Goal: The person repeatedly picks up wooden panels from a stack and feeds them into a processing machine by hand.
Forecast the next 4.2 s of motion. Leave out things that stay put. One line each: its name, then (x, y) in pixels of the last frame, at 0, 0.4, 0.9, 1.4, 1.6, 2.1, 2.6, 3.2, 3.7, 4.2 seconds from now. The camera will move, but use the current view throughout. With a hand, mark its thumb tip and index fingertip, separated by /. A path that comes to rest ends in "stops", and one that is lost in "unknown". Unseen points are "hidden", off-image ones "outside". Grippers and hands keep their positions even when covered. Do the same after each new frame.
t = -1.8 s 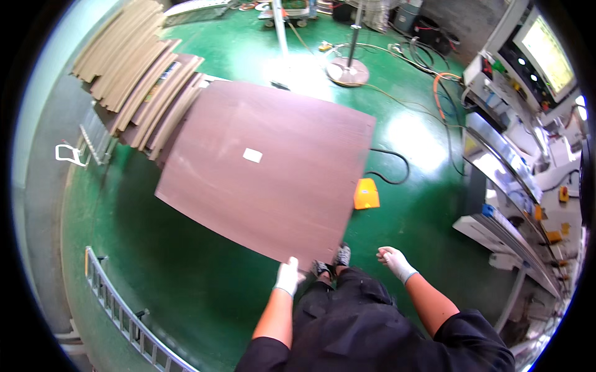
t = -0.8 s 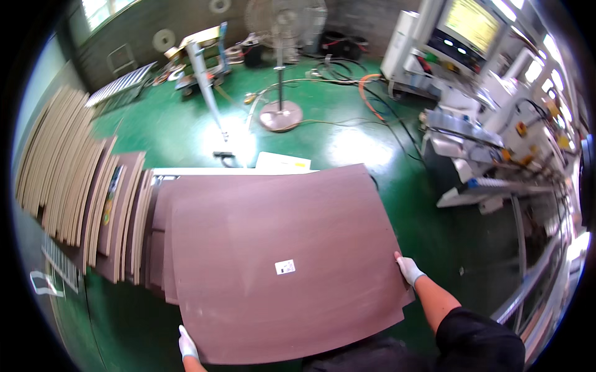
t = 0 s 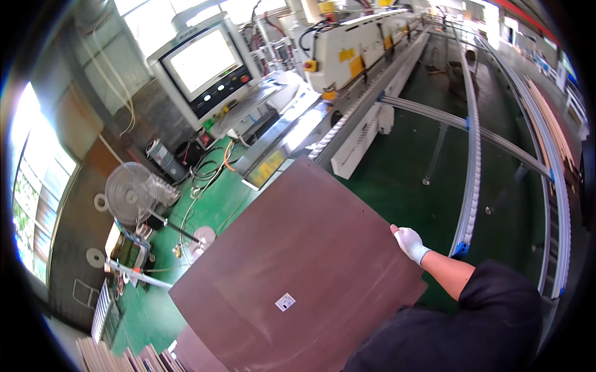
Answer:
large brown panel with notched corners: (293, 284) (324, 242) (331, 207) (342, 195) (335, 188) (321, 177) (340, 139) (361, 130) (380, 116) (381, 99)
left hand: (233, 370)/outside (225, 335)/(231, 344) (223, 278)/(234, 286) (244, 236)/(243, 244) (247, 241)/(234, 238) (255, 230)/(251, 233) (260, 200)/(259, 204) (253, 204)/(253, 213) (254, 201)/(255, 210) (307, 251)/(304, 255)
right hand: (393, 232)/(397, 245) (432, 217)/(430, 227) (464, 219)/(459, 228) (467, 249)/(464, 256) (464, 249)/(463, 256) (449, 258)/(445, 259) (436, 244)/(438, 243) (450, 210)/(457, 216) (465, 174)/(466, 175) (411, 166)/(414, 157)

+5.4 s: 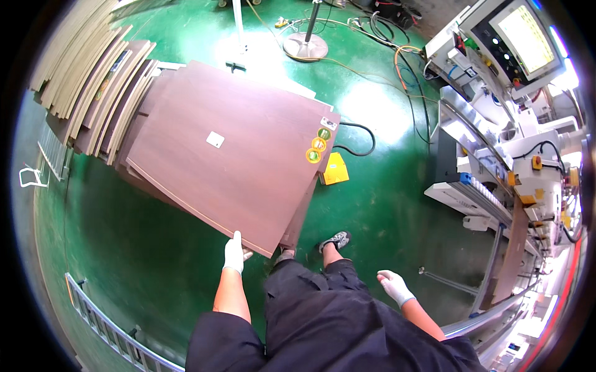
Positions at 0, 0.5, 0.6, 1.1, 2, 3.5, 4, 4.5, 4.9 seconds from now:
brown panel with round stickers: (225, 149) (255, 169) (252, 174) (306, 202) (474, 242) (518, 225) (527, 231) (524, 238) (519, 248)
left hand: (238, 231)/(245, 235) (267, 260)/(270, 267) (242, 262)/(246, 268) (205, 240)/(217, 232) (328, 134)/(337, 140) (313, 219)/(310, 228) (336, 222)/(327, 225) (339, 213)/(333, 212) (275, 227)/(266, 230)
right hand: (381, 277)/(380, 274) (336, 221)/(335, 224) (333, 214)/(332, 220) (397, 216)/(390, 221) (398, 307)/(392, 305) (425, 291)/(412, 286) (448, 297)/(441, 289) (460, 291)/(458, 293) (449, 277)/(445, 274)

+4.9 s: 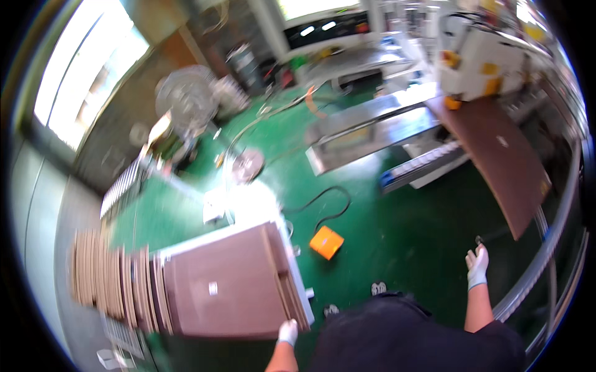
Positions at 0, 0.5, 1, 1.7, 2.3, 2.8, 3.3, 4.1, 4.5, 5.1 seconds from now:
brown grooved panel with white label: (219, 286) (221, 291) (223, 290) (219, 294) (216, 295) (217, 299) (216, 308) (245, 296) (275, 284) (363, 257)
left hand: (292, 321)/(291, 325) (280, 330)/(284, 334) (283, 329)/(285, 332) (299, 329)/(299, 331) (299, 327)/(312, 325) (302, 339)/(309, 334) (272, 352)/(285, 346) (259, 343)/(266, 335) (253, 328)/(260, 318) (262, 248)/(277, 241)
right hand: (480, 246)/(478, 243) (425, 291)/(424, 285) (435, 307)/(435, 302) (421, 292)/(422, 289) (383, 301)/(384, 296) (398, 291)/(400, 287) (359, 302)/(361, 301) (343, 268)/(344, 267) (383, 282)/(389, 280) (429, 320)/(421, 327)

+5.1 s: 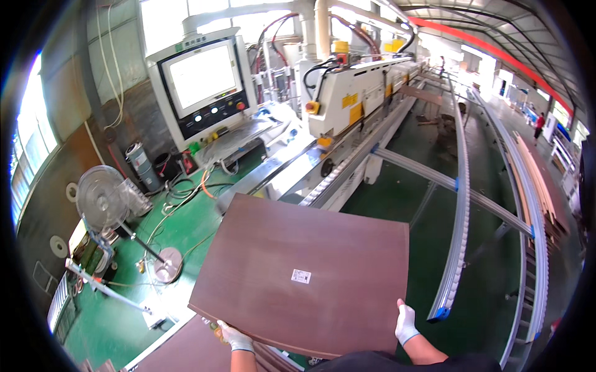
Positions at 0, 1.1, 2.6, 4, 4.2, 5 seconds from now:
brown grooved panel with white label: (304, 276) (318, 237) (365, 171) (413, 112) stops
brown panel with round stickers: (191, 352) (191, 352) (191, 352) outside outside (244, 364)
left hand: (218, 319)/(228, 310) (272, 285)/(282, 280) (302, 330)/(300, 334) outside outside/(314, 368) outside
right hand: (399, 300)/(397, 309) (364, 313)/(355, 316) (416, 216)/(422, 215) (382, 285)/(380, 282) (375, 298)/(375, 295) (291, 315)/(299, 312)

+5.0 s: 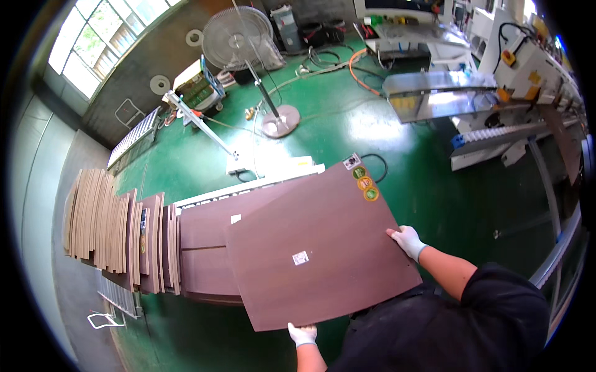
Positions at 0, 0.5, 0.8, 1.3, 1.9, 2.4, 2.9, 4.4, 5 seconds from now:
brown panel with round stickers: (309, 254) (351, 229) (417, 193) (481, 200) (500, 175) (509, 155) (527, 144) (551, 139) (551, 139)
left hand: (286, 323)/(295, 313) (279, 292)/(291, 284) (289, 229)/(302, 223) (360, 181)/(362, 180) (400, 184)/(401, 182) (402, 156)/(404, 163) (421, 150)/(409, 150) (385, 263)/(373, 265) (337, 290)/(342, 295)
right hand: (389, 231)/(394, 233) (429, 232)/(430, 241) (462, 257)/(455, 268) (464, 292)/(455, 294) (452, 294)/(445, 291) (457, 277)/(451, 274) (478, 265)/(468, 266) (510, 227)/(500, 228) (484, 201)/(472, 208)

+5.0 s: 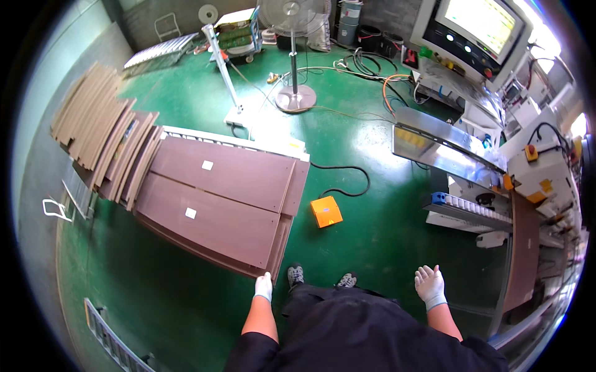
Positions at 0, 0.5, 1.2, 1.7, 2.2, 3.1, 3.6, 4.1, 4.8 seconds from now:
narrow brown panel with white label: (199, 217) (205, 219) (197, 218) (274, 239) (376, 242) (460, 266) (450, 251) (470, 244) (496, 244)
left hand: (268, 271)/(271, 278) (256, 261)/(270, 264) (260, 269)/(276, 275) (229, 251)/(241, 245) (301, 230)/(320, 232) (436, 229)/(433, 238) (429, 187)/(423, 190) (448, 192)/(447, 204) (480, 200)/(480, 211)
right hand: (439, 267)/(424, 266) (410, 282)/(397, 285) (284, 241)/(285, 240) (384, 255)/(383, 250) (455, 290)/(449, 290) (420, 371)/(420, 367) (431, 367)/(429, 368) (434, 367)/(430, 371) (464, 356)/(460, 359)

